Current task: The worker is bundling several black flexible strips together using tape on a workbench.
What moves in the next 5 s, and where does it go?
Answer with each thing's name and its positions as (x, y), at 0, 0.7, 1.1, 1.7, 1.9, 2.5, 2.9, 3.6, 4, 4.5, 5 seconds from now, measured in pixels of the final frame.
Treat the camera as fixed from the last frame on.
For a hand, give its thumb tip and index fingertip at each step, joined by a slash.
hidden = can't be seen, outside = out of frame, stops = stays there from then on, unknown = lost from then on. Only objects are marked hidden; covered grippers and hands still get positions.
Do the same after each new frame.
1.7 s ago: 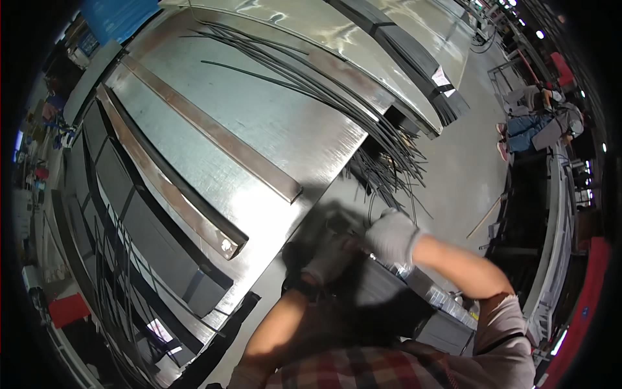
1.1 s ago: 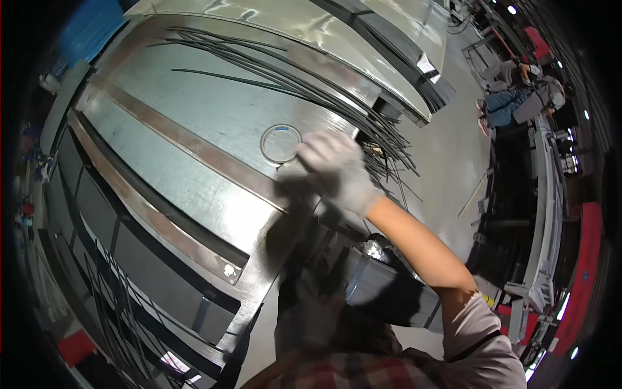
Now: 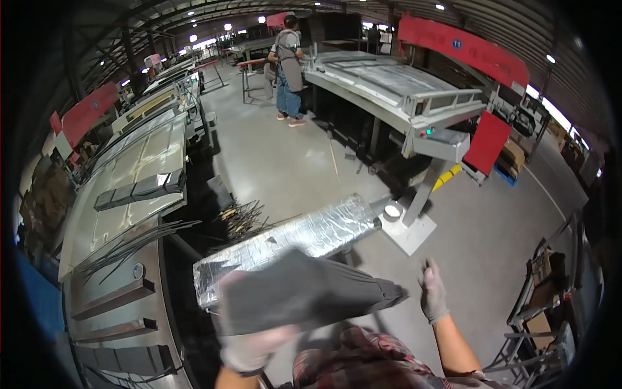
taped black strip bundle with white labels: (306, 292) (287, 353) (290, 341) (116, 292) (133, 305) (111, 217) (130, 198) (127, 185) stops
left hand: (297, 331)/(243, 272) (297, 371)/(269, 349) (293, 358)/(260, 334) (119, 296)/(134, 258) (88, 255)/(88, 238) (72, 179)/(76, 173) (119, 214)/(133, 207) (182, 296)/(192, 298) (211, 388)/outside (175, 387)/(175, 384) (213, 388)/(210, 388)
right hand: (424, 272)/(427, 257) (306, 364)/(294, 338) (313, 353)/(295, 319) (217, 332)/(191, 273) (213, 281)/(199, 266) (158, 190)/(158, 195) (161, 172)/(162, 173) (169, 181)/(176, 169) (178, 341)/(178, 343) (154, 363)/(152, 352) (158, 342)/(159, 334)

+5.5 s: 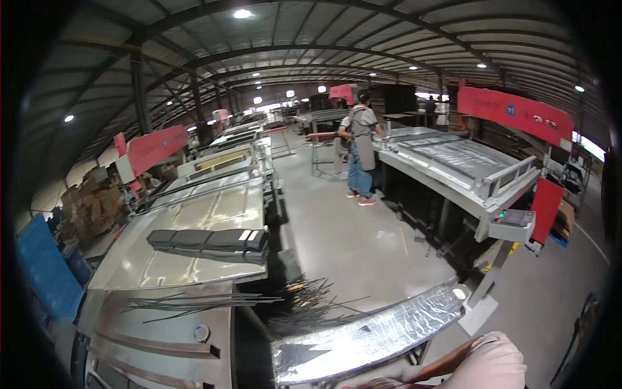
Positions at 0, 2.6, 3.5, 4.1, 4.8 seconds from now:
taped black strip bundle: hidden (398, 361) outside outside outside

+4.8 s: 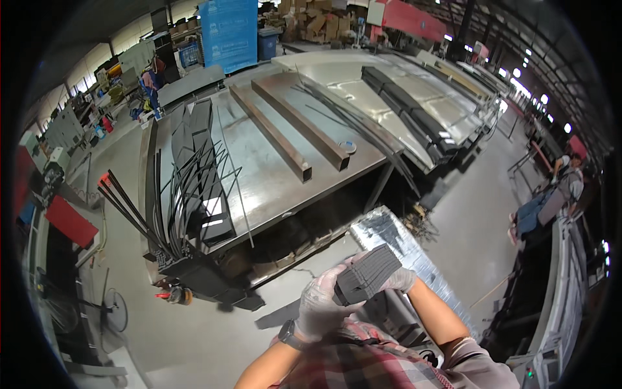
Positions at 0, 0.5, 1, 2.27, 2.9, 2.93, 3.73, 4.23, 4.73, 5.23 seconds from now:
taped black strip bundle: (367, 275) (446, 262) (431, 211) (356, 205) (358, 201) (358, 201) (378, 211) (384, 216) stops
left hand: (362, 300)/(347, 269) (350, 319)/(344, 294) (432, 203)/(449, 181) (420, 270)/(417, 268) (397, 266)/(408, 260) (398, 268)/(409, 262) (390, 272)/(406, 269) (385, 272)/(398, 271) stops
right hand: (371, 295)/(351, 263) (486, 258)/(476, 218) (520, 317)/(514, 300) (416, 282)/(418, 281) (411, 284)/(414, 286) (411, 284)/(414, 286) (413, 279)/(413, 276) (414, 280)/(414, 274) (401, 285)/(405, 279) (413, 280)/(413, 275)

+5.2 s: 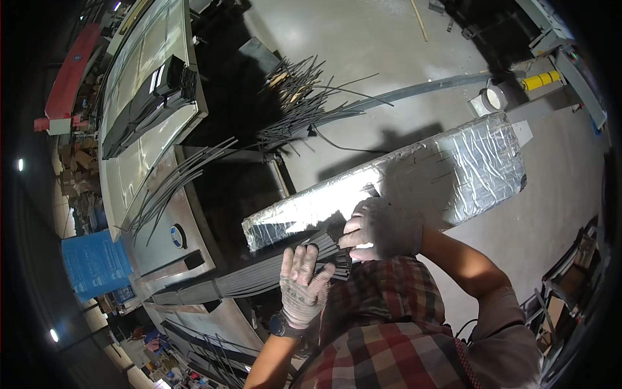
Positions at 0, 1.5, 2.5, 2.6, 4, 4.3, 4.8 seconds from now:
taped black strip bundle: (249, 277) (240, 280) (236, 281) (236, 280) (222, 293) (231, 280) (230, 277)
single thin black strip: hidden hidden hidden hidden (257, 255) (268, 236) (284, 239)
left hand: (323, 279)/(330, 267) (283, 283)/(277, 277) (289, 262)/(279, 267) (289, 259)/(280, 271) (194, 289)/(201, 276) (224, 296)/(220, 291) (223, 289)/(220, 286)
right hand: (354, 256)/(347, 244) (345, 255)/(348, 248) (322, 258)/(314, 253) (322, 258)/(315, 253) (237, 293)/(239, 281) (245, 273)/(250, 271) (254, 271)/(259, 273)

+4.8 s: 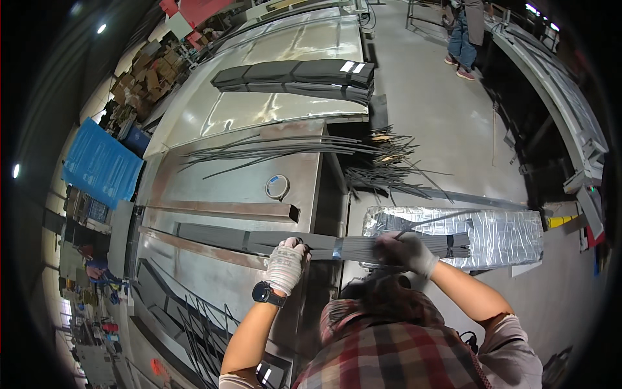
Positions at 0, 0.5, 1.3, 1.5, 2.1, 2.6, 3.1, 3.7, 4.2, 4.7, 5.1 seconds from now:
taped black strip bundle: (326, 247) (317, 246) (323, 250) (319, 253) (277, 250) (276, 247) (273, 245) (270, 244) (265, 244) stops
single thin black strip: (432, 220) (412, 204) (375, 215) (353, 213) (286, 207) hidden hidden hidden hidden hidden hidden
left hand: (308, 255)/(305, 251) (313, 246)/(308, 241) (329, 248)/(317, 250) (282, 225)/(282, 235) (237, 249)/(238, 222) (229, 247)/(229, 241) (234, 247)/(232, 245) (228, 242)/(227, 240) (224, 247)/(223, 240) (222, 241)/(221, 239) (194, 237)/(186, 232)
right hand: (383, 241)/(376, 249) (338, 258)/(332, 250) (354, 254)/(351, 250) (361, 255)/(358, 253) (315, 286)/(314, 281) (270, 248)/(274, 247) (252, 245)/(252, 245) (239, 249)/(244, 246) (241, 250)/(248, 245) (236, 244)/(237, 238) (214, 240)/(211, 228)

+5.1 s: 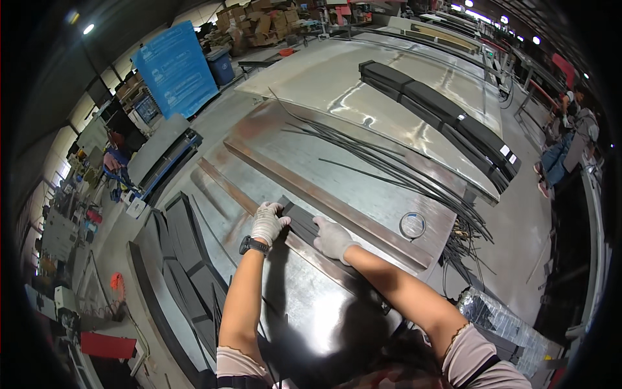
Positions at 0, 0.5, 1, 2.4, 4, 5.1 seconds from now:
taped black strip bundle: (379, 270) (378, 267) (374, 270) (403, 290) (439, 304) (439, 297)
single thin black strip: hidden hidden (297, 224) hidden (553, 271) hidden
left hand: (285, 218)/(277, 207) (289, 214)/(284, 207) (286, 211)/(279, 209) (388, 284)/(374, 273) (415, 288)/(402, 270) (402, 312)/(425, 290)
right hand: (316, 239)/(315, 221) (306, 222)/(312, 226) (304, 239)/(312, 240) (411, 313)/(416, 314) (527, 272)/(535, 265) (497, 332)/(495, 318)

